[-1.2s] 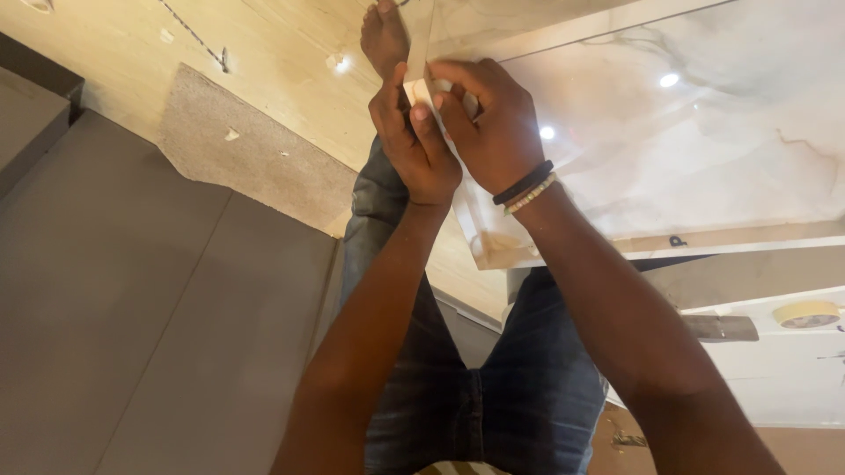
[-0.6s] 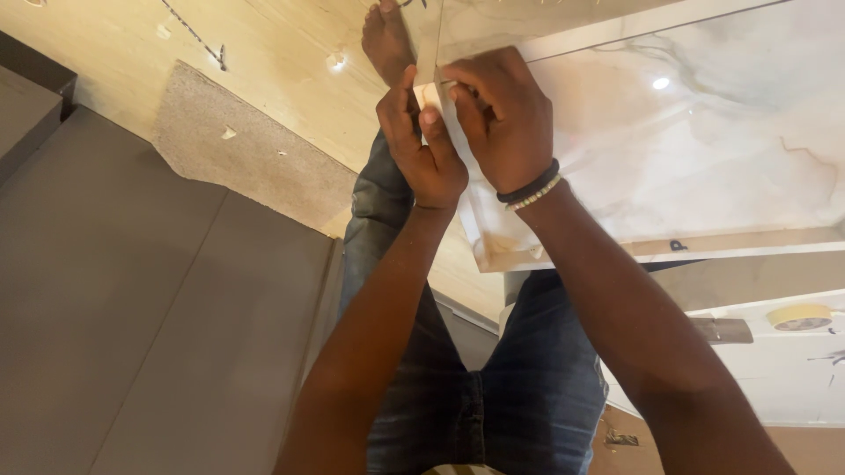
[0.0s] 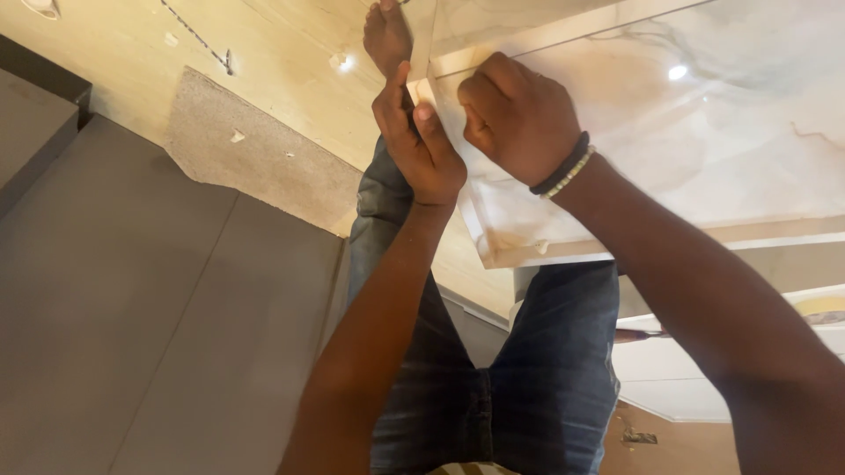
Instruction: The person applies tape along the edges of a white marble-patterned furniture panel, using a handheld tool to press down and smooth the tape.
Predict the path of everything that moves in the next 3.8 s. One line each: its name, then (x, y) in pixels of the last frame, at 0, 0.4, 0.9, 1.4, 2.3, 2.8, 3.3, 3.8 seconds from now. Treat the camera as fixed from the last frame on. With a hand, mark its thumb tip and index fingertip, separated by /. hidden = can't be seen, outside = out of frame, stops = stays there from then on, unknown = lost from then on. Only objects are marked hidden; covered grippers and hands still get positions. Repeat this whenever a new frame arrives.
white marble-patterned panel: (654, 142) (656, 148) (655, 151) (644, 148) (472, 140) stops
strip of clear tape: (457, 87) (458, 75) (446, 89) (490, 157) (486, 173) (488, 167) (389, 256) (187, 224)
left hand: (420, 105)/(401, 62) (422, 109)/(400, 66) (426, 110)/(407, 68) (429, 118)/(400, 80) (479, 170)/(477, 173) (432, 240)/(424, 203) (381, 302)/(391, 250) (238, 253)/(190, 253)
right hand: (471, 102)/(471, 99) (467, 76)/(473, 74) (448, 92)/(456, 96) (503, 137)/(500, 148) (482, 172)/(468, 160) (493, 208)/(490, 225) (405, 303)/(393, 298) (373, 283)/(370, 256)

